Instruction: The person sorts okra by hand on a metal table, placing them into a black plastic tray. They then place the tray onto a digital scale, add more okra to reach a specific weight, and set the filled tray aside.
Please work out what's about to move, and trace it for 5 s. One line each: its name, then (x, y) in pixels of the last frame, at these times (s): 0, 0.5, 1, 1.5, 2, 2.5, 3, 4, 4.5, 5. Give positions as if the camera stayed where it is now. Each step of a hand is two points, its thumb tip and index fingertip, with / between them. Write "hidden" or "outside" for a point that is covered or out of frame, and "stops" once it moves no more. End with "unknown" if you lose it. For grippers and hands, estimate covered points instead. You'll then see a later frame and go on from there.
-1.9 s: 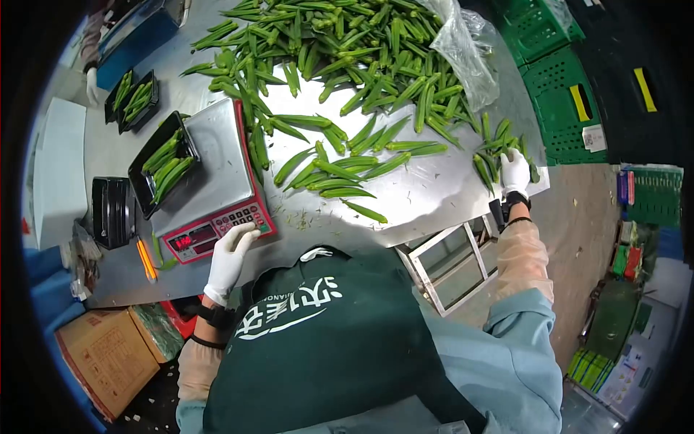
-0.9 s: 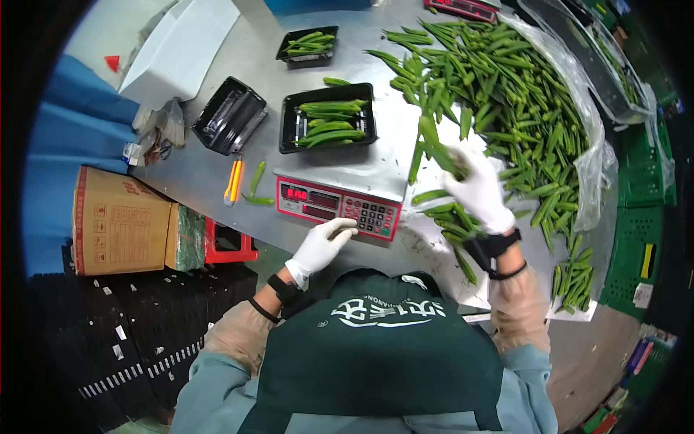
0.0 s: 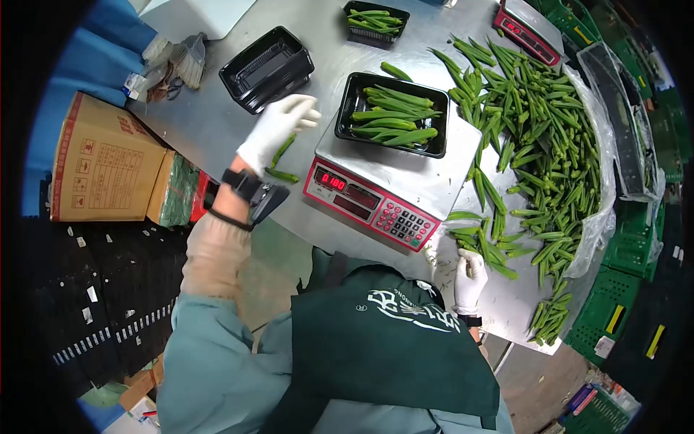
black plastic tray: (391, 115) (396, 101) (373, 17) stops
black plastic tray: (266, 68) (266, 68) (266, 68) (266, 71) (269, 69) (393, 120) (400, 129) (391, 127) stops
a few okra pods: (399, 132) (405, 117) hidden hidden hidden hidden hidden hidden hidden hidden
bunch of okra pods: hidden hidden hidden hidden hidden hidden (482, 248) (482, 238) (520, 253) (500, 271)
handful of okra pods: hidden hidden hidden hidden hidden hidden hidden (468, 211) (496, 204) (483, 232)
left hand: (309, 104)/(317, 104) (349, 87)/(349, 89) (340, 14)/(335, 13) (266, 74)/(267, 75) (254, 70)/(252, 75) (382, 156)/(378, 149) (453, 200)/(461, 195) (466, 217)/(472, 209) (496, 203)/(504, 198) (484, 229)/(500, 228)
right hand: (462, 259)/(462, 253) (463, 246)/(462, 240) (475, 242)/(476, 236) (468, 244)/(468, 239) (471, 271)/(470, 264) (476, 279)/(475, 273) (490, 291)/(490, 286) (487, 251)/(495, 245) (523, 263)/(530, 253) (511, 282)/(514, 273)

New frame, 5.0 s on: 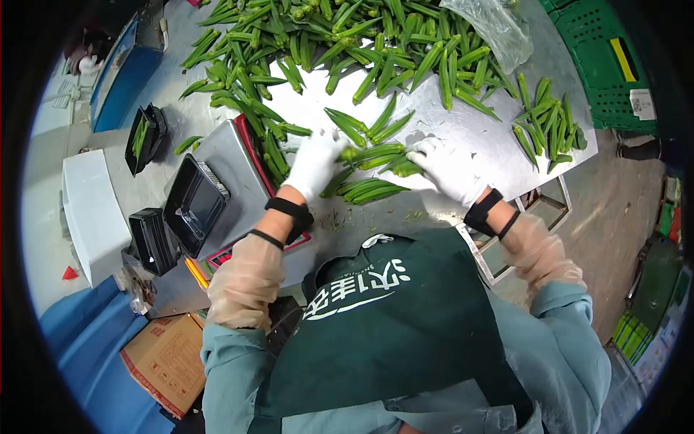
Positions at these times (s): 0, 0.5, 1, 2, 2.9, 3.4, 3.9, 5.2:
bunch of okra pods: (406, 164) (380, 158) (407, 154) (418, 181) (183, 206) (183, 222) stops
handful of okra pods: (347, 155) (344, 179) (377, 188) (356, 170) (170, 205) (174, 211) hidden hidden
left hand: (333, 160)/(345, 140) (334, 185)/(332, 172) (368, 201)/(367, 177) (362, 184)/(359, 170) (148, 197)/(171, 189) (120, 247)/(136, 230) (157, 255)/(166, 245) (281, 279)/(280, 269)
right hand: (425, 164)/(417, 152) (396, 165)/(391, 148) (406, 173)/(410, 155) (420, 176)/(400, 173) (180, 203)/(180, 197) (337, 173)/(326, 174) (395, 190)/(387, 187) (284, 214)/(282, 206)

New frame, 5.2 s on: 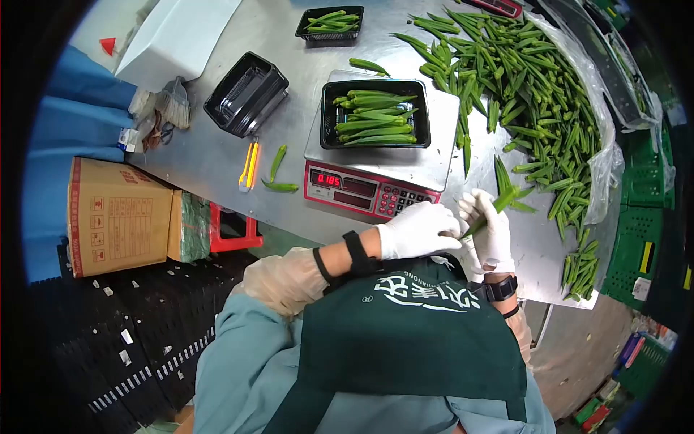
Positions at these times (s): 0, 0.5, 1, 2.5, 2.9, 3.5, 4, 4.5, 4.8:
black plastic tray: (375, 114) (375, 114) (375, 114) (383, 112) (364, 67) (321, 26) stops
black plastic tray: (245, 93) (245, 93) (245, 93) (245, 93) (245, 93) (245, 93) (247, 93) (335, 95) (353, 104)
bunch of okra pods: (375, 117) (375, 117) (375, 117) (385, 116) (364, 70) (320, 26) stops
okra pod: (491, 212) (494, 233) (491, 223) (500, 221) (491, 209) (496, 209) (493, 209) (506, 231) (534, 229)
small okra pod: hidden hidden (413, 127) (484, 216) (475, 202) (480, 205) (478, 204) (495, 230) (525, 231)
left hand: (454, 240)/(450, 233) (365, 104)/(363, 97) (407, 134)/(416, 140) (362, 115)/(342, 88) (320, 78)/(323, 79) (297, 33)/(290, 32) (236, 105)/(233, 107) (299, 101)/(297, 96) (344, 129)/(347, 119)
right hand: (487, 199)/(475, 192) (492, 219)/(483, 213) (485, 211)/(475, 204) (491, 211)/(478, 208) (481, 200)/(469, 200) (484, 201)/(477, 198) (481, 203)/(474, 201) (494, 227)/(490, 222) (525, 224)/(522, 223)

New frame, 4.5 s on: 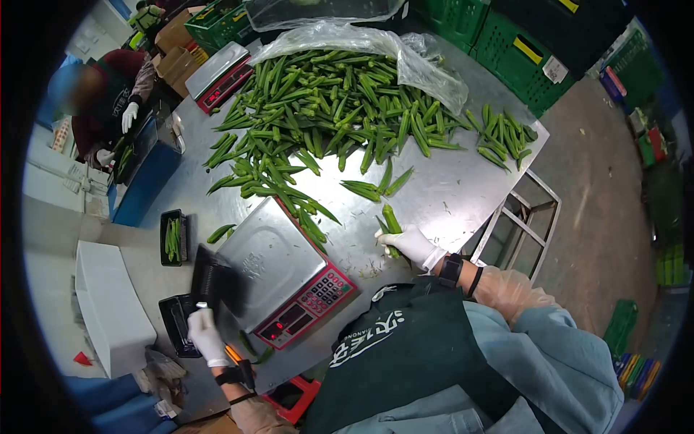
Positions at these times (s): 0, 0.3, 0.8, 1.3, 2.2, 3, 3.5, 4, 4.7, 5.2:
okra pod: (394, 226) (414, 192) (382, 126) (423, 124) (493, 121) hidden hidden hidden hidden hidden
small okra pod: (386, 237) (410, 202) hidden hidden hidden hidden hidden hidden hidden hidden
bunch of okra pods: hidden hidden hidden hidden hidden (481, 140) (458, 112) (420, 115) (380, 160) (445, 155)
left hand: (205, 314)/(202, 312) (233, 310)/(229, 303) (288, 231)/(285, 224) (362, 154)/(356, 146) (395, 162)/(391, 157) (365, 211)/(362, 212) (350, 191)/(349, 194) (381, 137)/(383, 117) (358, 186)/(361, 164) (366, 244)/(377, 213)
right hand: (382, 238)/(378, 236) (403, 200)/(400, 201) (376, 135)/(381, 131) (409, 126)/(404, 127) (482, 127)/(480, 130) (480, 148)/(477, 135) (456, 114)/(456, 111) (415, 120)/(432, 112) (386, 172)/(378, 159) (444, 165)/(441, 150)

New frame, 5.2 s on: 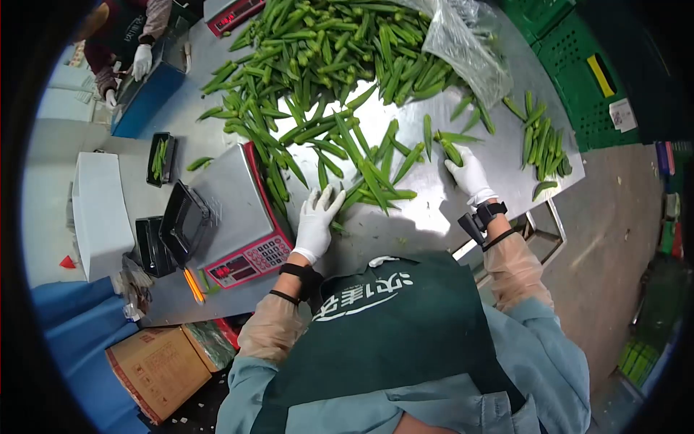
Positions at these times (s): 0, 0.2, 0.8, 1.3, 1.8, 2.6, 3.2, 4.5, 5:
bunch of okra pods: (451, 151) (450, 163) (383, 161) (380, 194) (470, 167) (454, 126) (450, 154) (373, 208) (317, 212)
handful of okra pods: hidden (345, 208) (347, 194) (298, 192) (313, 199) (372, 211) (387, 159) (351, 215) (293, 222)
okra pod: hidden hidden hidden hidden hidden hidden hidden (400, 213) (332, 227)
left hand: (323, 220)/(344, 193) (318, 234)/(335, 207) (350, 200)/(339, 194) (318, 195)/(306, 187) (328, 205)/(321, 197) (365, 216)/(365, 202) (386, 170)/(379, 156) (315, 192)/(357, 190) (253, 206)/(289, 199)
right hand: (445, 162)/(450, 143) (451, 171)/(455, 153) (384, 173)/(391, 159) (393, 197)/(396, 188) (470, 178)/(480, 165) (456, 139)/(462, 125) (452, 171)/(458, 152) (385, 194)/(370, 196) (319, 204)/(301, 205)

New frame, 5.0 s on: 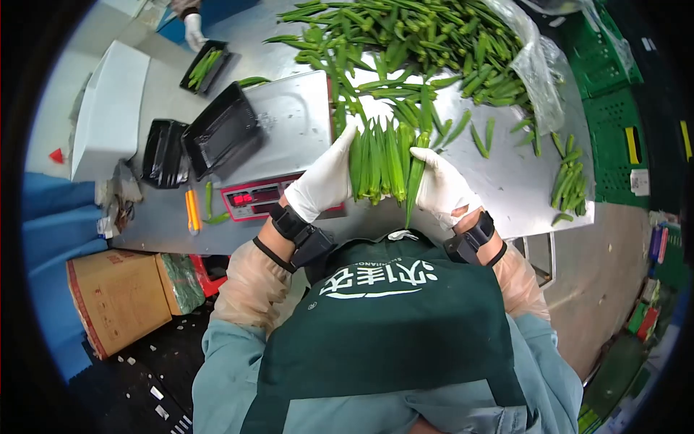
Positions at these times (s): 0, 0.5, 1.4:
bunch of okra pods: (387, 163) (218, 122) (222, 132)
handful of okra pods: (364, 163) (202, 120) (212, 127)
okra pod: (416, 177) (224, 140) (400, 191)
left hand: (351, 124)/(386, 134) (191, 93)/(213, 104) (155, 169)/(172, 165)
right hand: (414, 150)/(391, 146) (221, 106)/(211, 111) (402, 170)/(393, 169)

